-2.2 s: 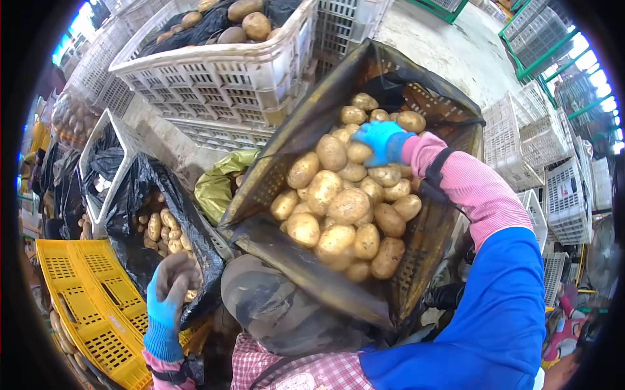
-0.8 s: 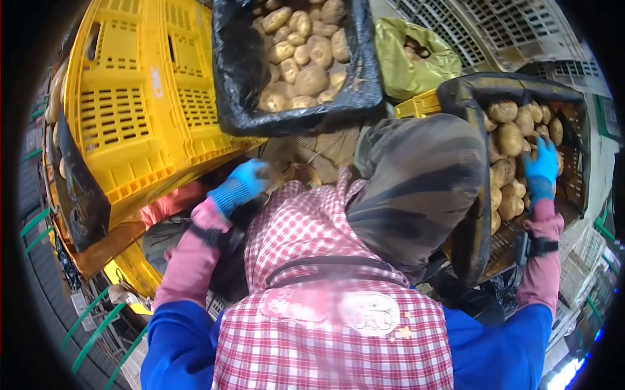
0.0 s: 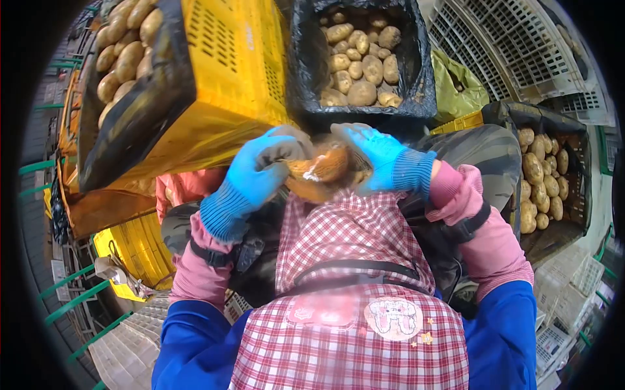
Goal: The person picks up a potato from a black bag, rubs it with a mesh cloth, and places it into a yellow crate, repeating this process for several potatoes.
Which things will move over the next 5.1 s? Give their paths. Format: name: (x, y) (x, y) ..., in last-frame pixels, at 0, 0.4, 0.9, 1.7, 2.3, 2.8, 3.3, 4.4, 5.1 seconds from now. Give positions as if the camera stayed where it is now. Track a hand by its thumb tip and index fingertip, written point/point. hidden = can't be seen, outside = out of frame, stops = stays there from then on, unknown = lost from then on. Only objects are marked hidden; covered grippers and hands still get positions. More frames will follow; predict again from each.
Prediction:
orange mesh cloth: (324, 170) (292, 167) (344, 157) (414, 141) (399, 143) (399, 148) (404, 146) (388, 138) (371, 171)
small oblong pale potato: hidden hidden hidden hidden hidden (372, 31) (454, 37) (360, 134) (227, 222)
left hand: (286, 169)/(300, 161) (209, 231)/(194, 231) (350, 134)/(350, 102) (387, 57)/(377, 43) (382, 53)/(382, 47) (373, 30)/(376, 32) (412, 10)/(437, 14) (368, 157)/(357, 107) (240, 244)/(208, 200)
right hand: (357, 187)/(337, 126) (361, 134)/(350, 110) (374, 149)/(399, 91) (440, 97)/(434, 95) (413, 104)/(413, 97) (430, 106)/(425, 110) (460, 118)/(444, 113) (405, 124)/(403, 95) (392, 131)/(379, 117)

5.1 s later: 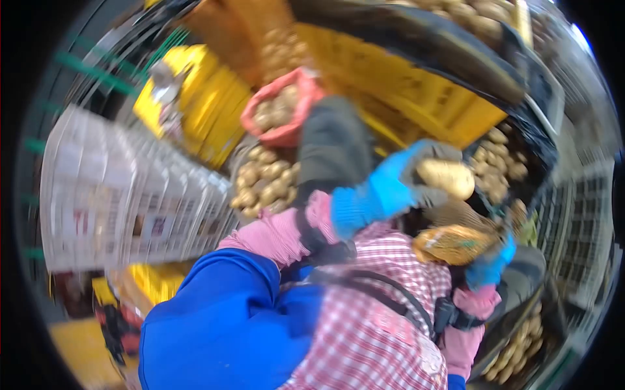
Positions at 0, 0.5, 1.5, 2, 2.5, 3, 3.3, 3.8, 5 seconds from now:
orange mesh cloth: (459, 236) (466, 244) (551, 226) (549, 228) (565, 234) (542, 252) (511, 217) (480, 247) (494, 235)
small round potato: hidden hidden (503, 150) (551, 226) hidden hidden hidden hidden hidden
large long potato: (491, 134) (491, 134) (491, 134) (491, 134) (499, 139) (536, 194) (522, 201) (493, 214) (498, 195)
left hand: (438, 199)/(446, 153) (246, 176)/(246, 166) (501, 161)/(501, 156) (548, 183)/(550, 177) (503, 145)/(497, 140) (543, 178)/(544, 179) (504, 205)/(509, 192) (497, 195)/(497, 197) (495, 218)/(493, 178)
right hand: (505, 226)/(501, 213) (517, 230)/(508, 216) (576, 243)/(574, 242) (575, 244)/(574, 242) (573, 235)/(563, 232) (569, 247)/(569, 236) (508, 210)/(525, 195) (520, 215)/(512, 208) (521, 219)/(529, 199)

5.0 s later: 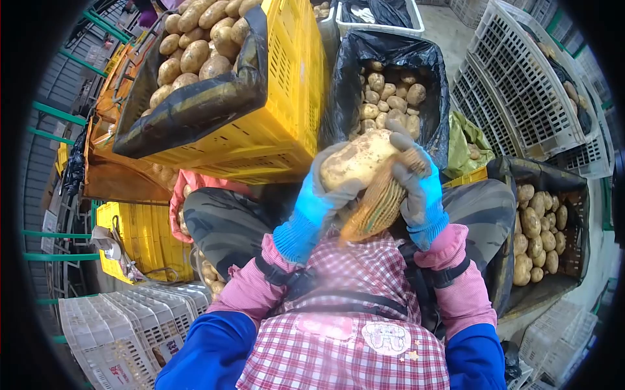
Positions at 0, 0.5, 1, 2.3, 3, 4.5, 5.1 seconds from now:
orange mesh cloth: (379, 203) (372, 208) (389, 215) (417, 165) (460, 119) (380, 183) (419, 152)
large long potato: (357, 161) (351, 186) (366, 175) (211, 69) stops
left hand: (363, 189)/(345, 148) (371, 207)/(349, 160) (367, 212)/(349, 164) (207, 105)/(212, 80) (401, 120)/(401, 106) unknown
right hand: (399, 163)/(397, 132) (374, 169)/(378, 147) (417, 152)/(400, 136) (471, 86)/(451, 96) (504, 110)/(495, 111) (376, 103)/(370, 94) (457, 104)/(437, 97)

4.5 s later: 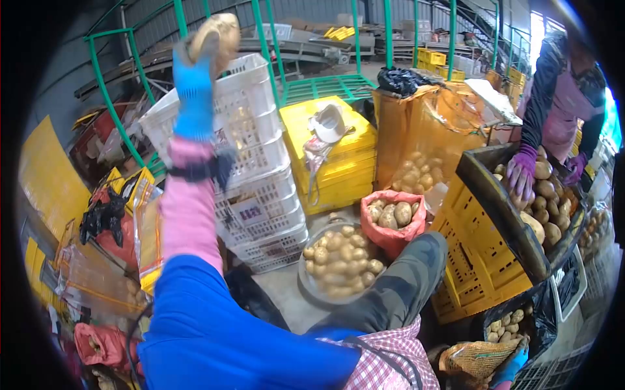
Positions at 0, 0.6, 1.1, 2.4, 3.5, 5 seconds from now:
orange mesh cloth: (477, 359) (520, 364) (488, 380) (501, 361) (488, 364) (486, 367)
large round potato: (478, 347) (478, 347) (478, 347) (496, 328) (485, 343) (483, 342)
left hand: (223, 43)/(210, 38) (486, 280)/(507, 276) (492, 335)/(492, 334) (512, 306)/(512, 330) (480, 360)/(516, 330) (475, 360)/(506, 326)
right hand: (528, 329)/(528, 323) (547, 361)/(544, 353) (476, 372)/(475, 371) (511, 365)/(517, 357) (504, 356)/(508, 346) (505, 362)/(512, 350)

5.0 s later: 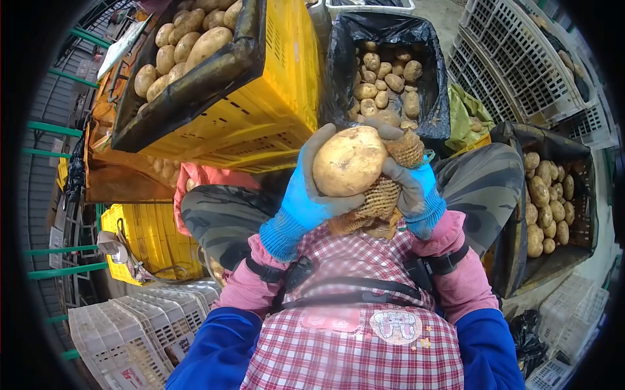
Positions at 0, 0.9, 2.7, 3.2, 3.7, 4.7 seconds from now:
orange mesh cloth: (379, 195) (395, 218) (431, 184) (419, 180) (396, 185) (456, 144)
large round potato: (349, 161) (548, 182) (103, 282) (87, 362) hidden hidden
left hand: (360, 201)/(329, 129) (551, 217)/(551, 147) (112, 290)/(86, 252) (82, 351)/(77, 353) (133, 151)/(128, 145) (385, 62)/(392, 42)
right hand: (389, 160)/(380, 126) (408, 139)/(403, 130) (444, 103)/(430, 101) (446, 99)/(434, 90) (403, 111)/(398, 110) (490, 91)/(479, 86)

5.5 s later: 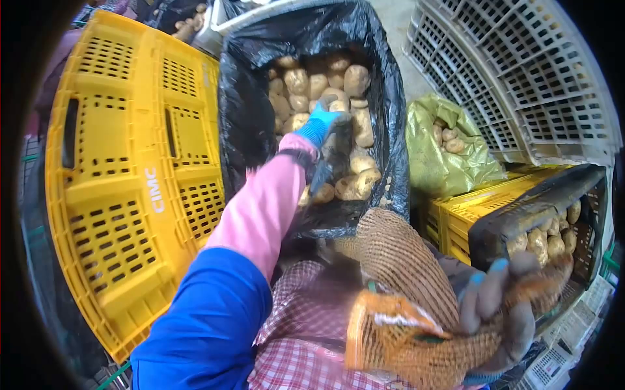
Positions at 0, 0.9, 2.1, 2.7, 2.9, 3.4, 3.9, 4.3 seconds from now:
orange mesh cloth: (420, 312) (337, 322) (372, 365) (386, 366) (352, 382) (300, 365) (301, 382) outside
small oval yellowish potato: (334, 100) outside hidden hidden hidden hidden hidden hidden
oval potato with brown blotches: hidden hidden (312, 144) (354, 133) (297, 246) (264, 366) (276, 373) (264, 373)
left hand: (344, 118)/(341, 101) outside/(174, 388) (341, 182)/(344, 159) (350, 135)/(359, 109) (238, 220)/(295, 183) (252, 378)/(245, 338) (290, 375)/(250, 363) (283, 380)/(222, 360)
right hand: (525, 303)/(516, 245) (338, 306)/(320, 278) (455, 365)/(457, 303) (470, 346)/(460, 291) (409, 371)/(418, 323) (280, 344)/(276, 321) (267, 361)/(258, 345) outside/(259, 369)

